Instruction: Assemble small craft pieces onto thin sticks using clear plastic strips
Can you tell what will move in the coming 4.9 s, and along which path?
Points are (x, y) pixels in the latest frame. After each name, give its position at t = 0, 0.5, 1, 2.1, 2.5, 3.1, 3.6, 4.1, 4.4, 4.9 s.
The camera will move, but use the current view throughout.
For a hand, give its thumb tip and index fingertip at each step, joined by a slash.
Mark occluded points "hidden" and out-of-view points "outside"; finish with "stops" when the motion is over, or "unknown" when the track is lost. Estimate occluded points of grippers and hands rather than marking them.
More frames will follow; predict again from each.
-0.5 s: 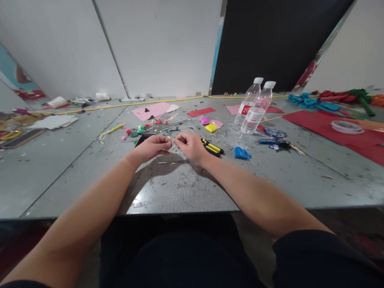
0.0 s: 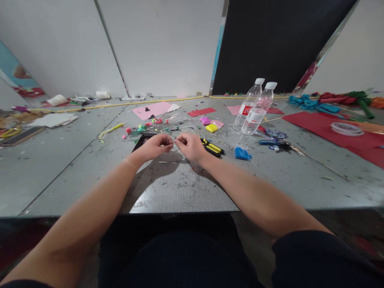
left hand: (174, 148)/(172, 147) (173, 145)/(170, 145) (175, 145)/(170, 147) (176, 143)/(169, 144) (180, 147)/(172, 143) (178, 148)/(169, 144) (175, 138)/(171, 139) (174, 141)/(172, 141) (176, 143)/(173, 143) (174, 145)/(170, 147)
right hand: (174, 141)/(177, 145) (174, 140)/(177, 145) (174, 140)/(177, 144) (175, 138)/(178, 143) (176, 135)/(180, 140) (173, 137)/(177, 142) (175, 135)/(179, 140) (174, 133)/(178, 140) (174, 135)/(179, 141) (171, 143)/(176, 146)

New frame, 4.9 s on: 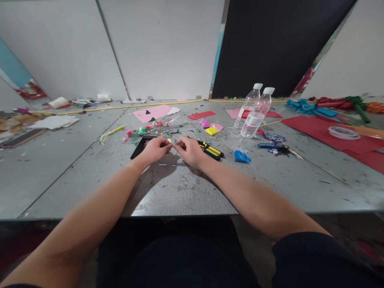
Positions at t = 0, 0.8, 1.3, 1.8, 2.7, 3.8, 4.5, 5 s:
left hand: (175, 147)/(171, 150) (175, 145)/(171, 148) (178, 148)/(175, 147) (176, 147)/(173, 147) (178, 145)/(174, 142) (173, 144)/(171, 146) (172, 146)/(170, 145) (176, 142)/(174, 142)
right hand: (172, 146)/(176, 148) (172, 146)/(176, 147) (177, 141)/(177, 144) (175, 139)/(176, 142) (178, 137)/(181, 142) (173, 137)/(177, 143) (173, 138)/(175, 143) (174, 137)/(178, 141)

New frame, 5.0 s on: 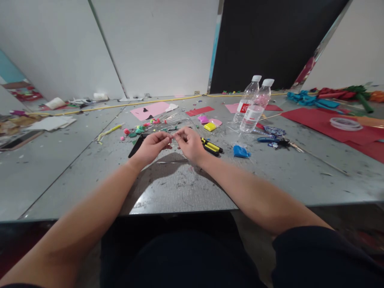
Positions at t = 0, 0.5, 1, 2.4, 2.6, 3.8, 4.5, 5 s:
small yellow craft piece with clear plastic strip: (171, 137) (167, 138) (164, 142) (173, 140) (173, 140) stops
left hand: (173, 139)/(172, 139) (173, 144)/(173, 137) (172, 146)/(169, 142) (174, 143)/(171, 141) (174, 141)/(171, 139) (175, 146)/(171, 142) (170, 149)/(169, 149) (170, 148)/(168, 151)
right hand: (171, 134)/(175, 138) (170, 135)/(174, 141) (173, 133)/(178, 145) (172, 130)/(176, 143) (173, 130)/(176, 143) (171, 133)/(174, 144) (171, 137)/(175, 146) (171, 139)/(175, 148)

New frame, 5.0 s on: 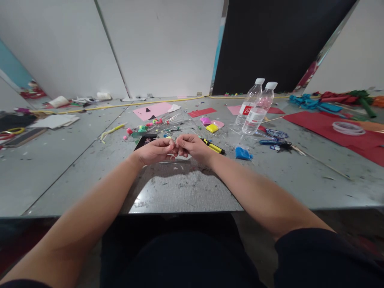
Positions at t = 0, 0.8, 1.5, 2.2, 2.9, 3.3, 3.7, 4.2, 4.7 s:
right hand: (175, 139)/(178, 148) (172, 138)/(177, 146) (175, 142)/(177, 147) (177, 144)/(179, 146) stops

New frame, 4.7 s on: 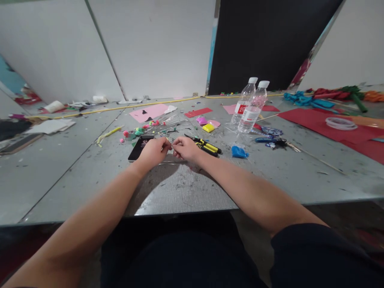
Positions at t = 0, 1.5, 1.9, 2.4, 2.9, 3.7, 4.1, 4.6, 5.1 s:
right hand: (172, 148)/(173, 147) (172, 140)/(174, 142) (169, 140)/(172, 143) (170, 142)/(173, 144) (167, 143)/(171, 145) (171, 147)/(172, 149) stops

